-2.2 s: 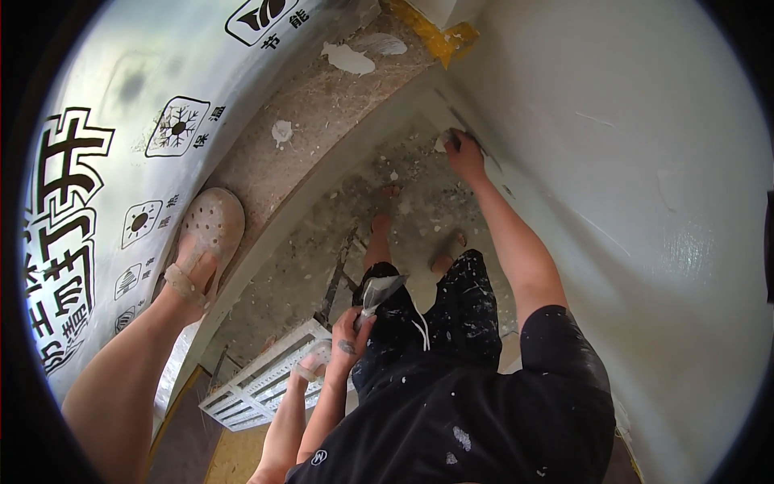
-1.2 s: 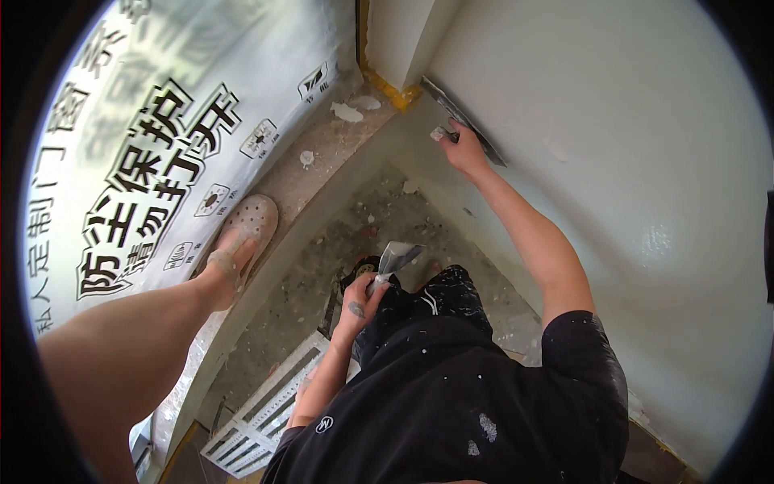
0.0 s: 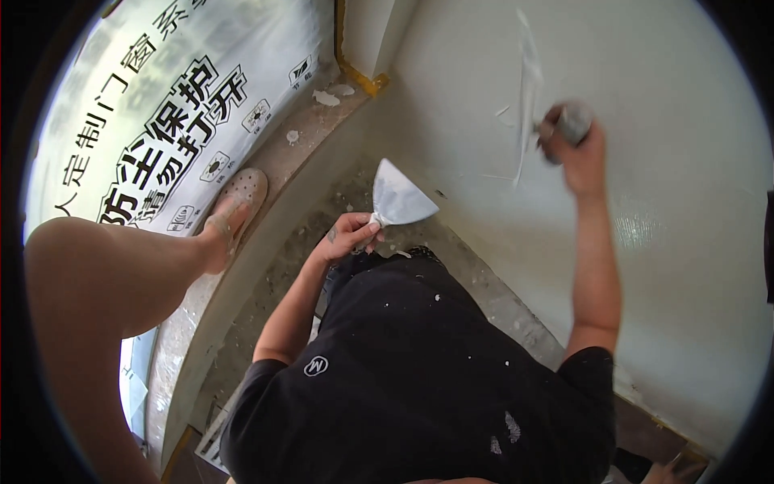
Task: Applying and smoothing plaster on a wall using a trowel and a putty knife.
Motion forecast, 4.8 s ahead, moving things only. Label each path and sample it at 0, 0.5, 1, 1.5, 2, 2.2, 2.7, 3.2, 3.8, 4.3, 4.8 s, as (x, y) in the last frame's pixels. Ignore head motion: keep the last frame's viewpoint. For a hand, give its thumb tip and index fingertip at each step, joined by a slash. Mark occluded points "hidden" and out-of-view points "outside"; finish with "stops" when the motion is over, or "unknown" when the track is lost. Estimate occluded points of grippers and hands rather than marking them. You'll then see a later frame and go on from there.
rectangular steel plastering trowel: (535, 111) (483, 208) (454, 224) (419, 156) (477, 126) (486, 143) (421, 161) (517, 113) (722, 226) (550, 234) hidden
wide triangular putty knife: (397, 201) (421, 177) (384, 199) (357, 224) (370, 223) (373, 224) (367, 241) (406, 209) (444, 204) (506, 200) (494, 187)
left hand: (378, 223)/(382, 234) (398, 198)/(398, 210) (356, 211)/(363, 194) (347, 245)/(343, 236) (357, 244)/(353, 237) (361, 247)/(357, 243) (361, 265)/(358, 266) (390, 233)/(388, 230) (420, 222)/(419, 232) (474, 216)/(474, 231) (459, 194)/(457, 213)
right hand: (544, 127)/(549, 111) (493, 219)/(490, 224) (438, 233)/(439, 215) (403, 166)/(412, 155) (459, 146)/(465, 131) (454, 162)/(458, 150) (405, 171)/(412, 161) (490, 133)/(502, 116) (696, 249)/(703, 226) (569, 237)/(574, 230) unknown

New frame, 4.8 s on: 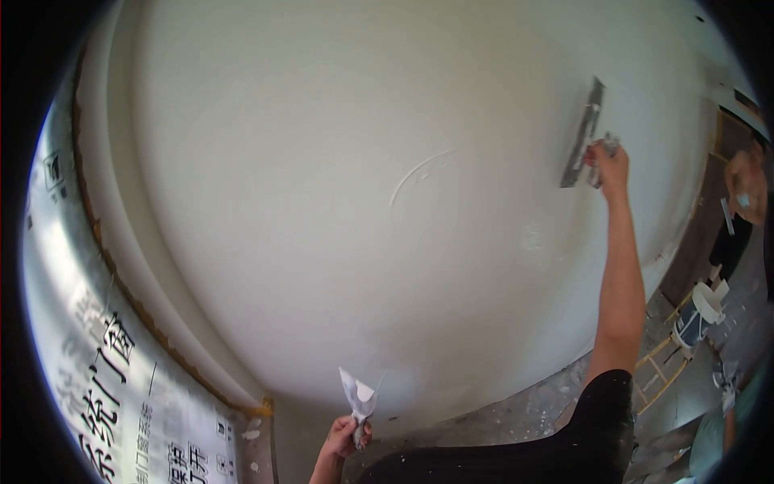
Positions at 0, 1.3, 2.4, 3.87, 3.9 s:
rectangular steel plastering trowel: (585, 134) (388, 409) (397, 424) (579, 130) (587, 138)
wide triangular putty knife: (360, 397) (316, 431) (357, 426) (383, 427) (385, 426)
left hand: (349, 420)/(363, 428) (309, 445)/(321, 456) (344, 444)/(351, 454) (373, 447)/(380, 455) (374, 447)/(380, 454)
right hand: (593, 144)/(592, 144) (395, 414)/(394, 407) (399, 419)/(400, 433) (599, 109)/(570, 108) (601, 117)/(576, 117)

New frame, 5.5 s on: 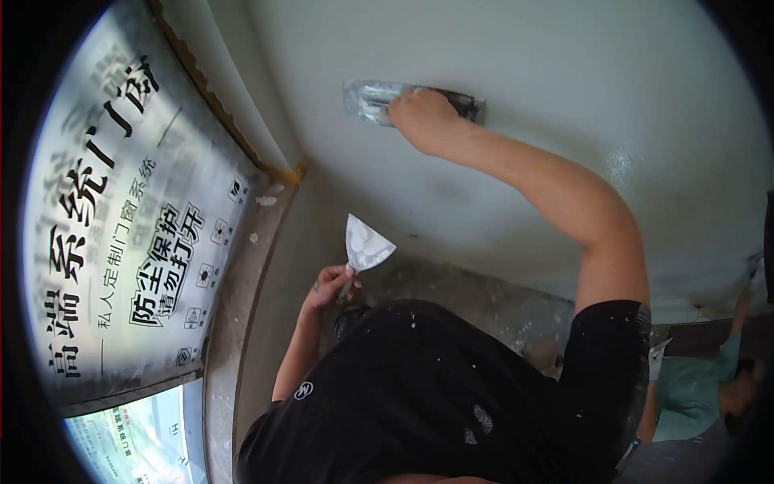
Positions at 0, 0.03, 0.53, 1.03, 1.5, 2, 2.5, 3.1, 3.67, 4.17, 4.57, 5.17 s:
rectangular steel plastering trowel: (411, 104) (416, 118) (451, 224) (516, 254) (541, 274) (533, 299) (501, 331) (506, 358) (541, 347) (571, 334) (595, 323) (588, 317)
wide triangular putty knife: (364, 248) (361, 249) (366, 252) (495, 231) (530, 252) (547, 269) (528, 311) (540, 328) (618, 314) (594, 312) (597, 315) (574, 290)
left hand: (351, 270)/(356, 279) (349, 273)/(355, 283) (350, 270)/(351, 281) (474, 238)/(466, 248) (511, 255)/(507, 266) (527, 279)/(526, 283) (508, 318)/(504, 320) unknown
right hand: (412, 118)/(411, 114) (414, 134)/(413, 129) (463, 239)/(467, 231) (520, 274)/(527, 274) (538, 284)/(535, 290) (525, 293)/(522, 296) (483, 317)/(495, 310) (504, 344)/(514, 333) (698, 198)/(693, 187) (577, 294)/(589, 274) (565, 347)/(578, 331) (556, 345)/(579, 324)

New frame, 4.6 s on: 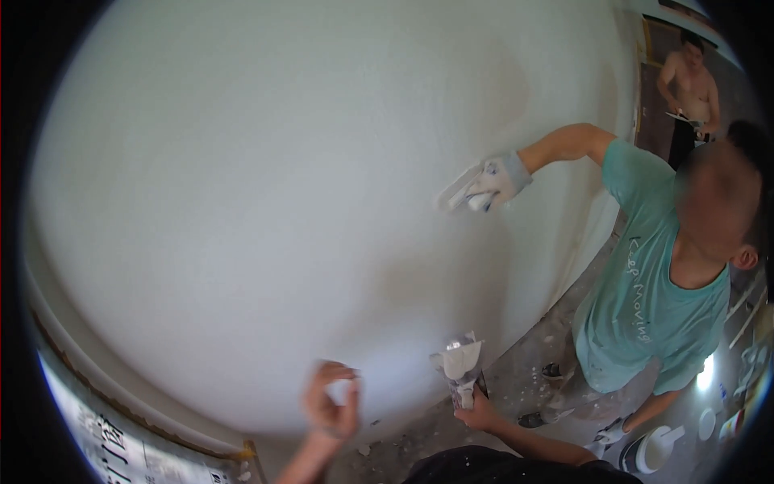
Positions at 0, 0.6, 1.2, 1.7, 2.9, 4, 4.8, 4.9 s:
rectangular steel plastering trowel: (466, 369) (430, 387) (366, 212) stops
wide triangular putty knife: (460, 364) (388, 389) (344, 410) stops
left hand: (352, 380)/(349, 376) (408, 416)/(403, 416) (355, 438)/(360, 439) (351, 434)/(354, 433) stops
right hand: (456, 409)/(460, 387) (419, 428)/(428, 398) (366, 237)/(371, 245) (366, 232)/(368, 242) (371, 233)/(367, 242) stops

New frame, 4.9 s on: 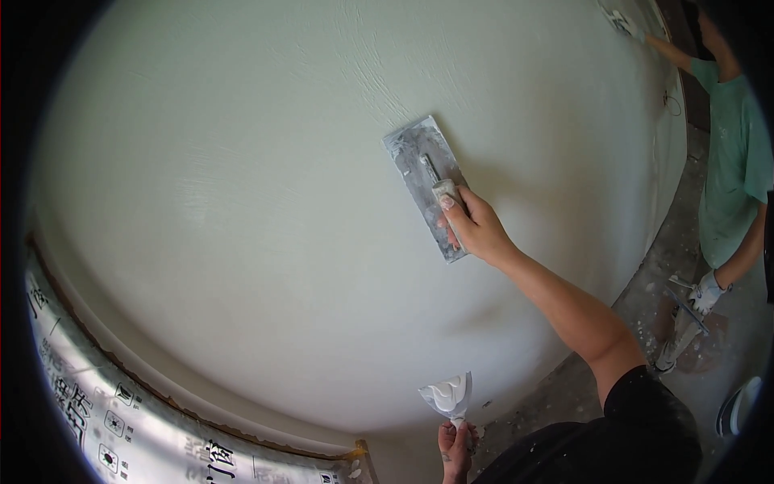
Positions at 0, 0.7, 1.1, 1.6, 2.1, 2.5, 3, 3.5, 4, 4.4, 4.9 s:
rectangular steel plastering trowel: (432, 188) (433, 188) (433, 187) (434, 189) (432, 188) (432, 185) (520, 328) (531, 400) (519, 413) (518, 414) (517, 407)
right hand: (444, 201)/(443, 212) (445, 205)/(445, 214) (442, 204)/(447, 212) (445, 209)/(448, 217) (442, 206)/(447, 213) (444, 201)/(447, 212) (557, 296)/(535, 327) (550, 409)/(550, 411) (535, 422)/(535, 421) (531, 421)/(535, 421) (537, 414)/(539, 413)

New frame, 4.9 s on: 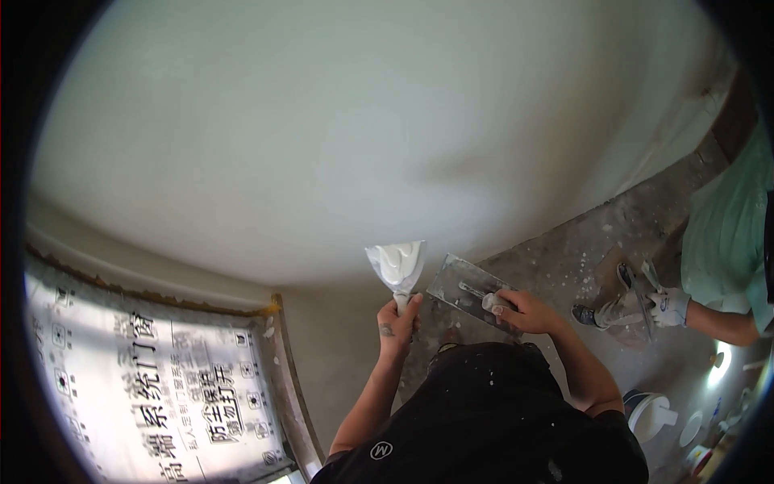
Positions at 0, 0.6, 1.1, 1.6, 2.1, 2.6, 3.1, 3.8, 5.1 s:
rectangular steel plastering trowel: (475, 294) (509, 305) (443, 312) (450, 280) (434, 257) (432, 276) (423, 297) (414, 312) (375, 296)
wide triangular putty knife: (398, 269) (423, 307) (401, 319) (405, 324) (466, 422) (472, 426) (405, 420) (365, 401) (398, 337)
left hand: (418, 298)/(417, 305) (443, 330)/(445, 338) (417, 343)/(415, 346) (400, 347)/(393, 341) (471, 398)/(476, 394) (479, 407)/(486, 401) (417, 411)/(424, 415) (382, 398)/(376, 402) (401, 354)/(407, 355)
right hand: (497, 311)/(497, 309) (529, 291)/(523, 307) (462, 337)/(456, 326) (435, 289)/(428, 279) (441, 278)/(421, 269) (448, 290)/(431, 292) (433, 308)/(422, 303) (415, 320)/(407, 319) (376, 292)/(370, 297)

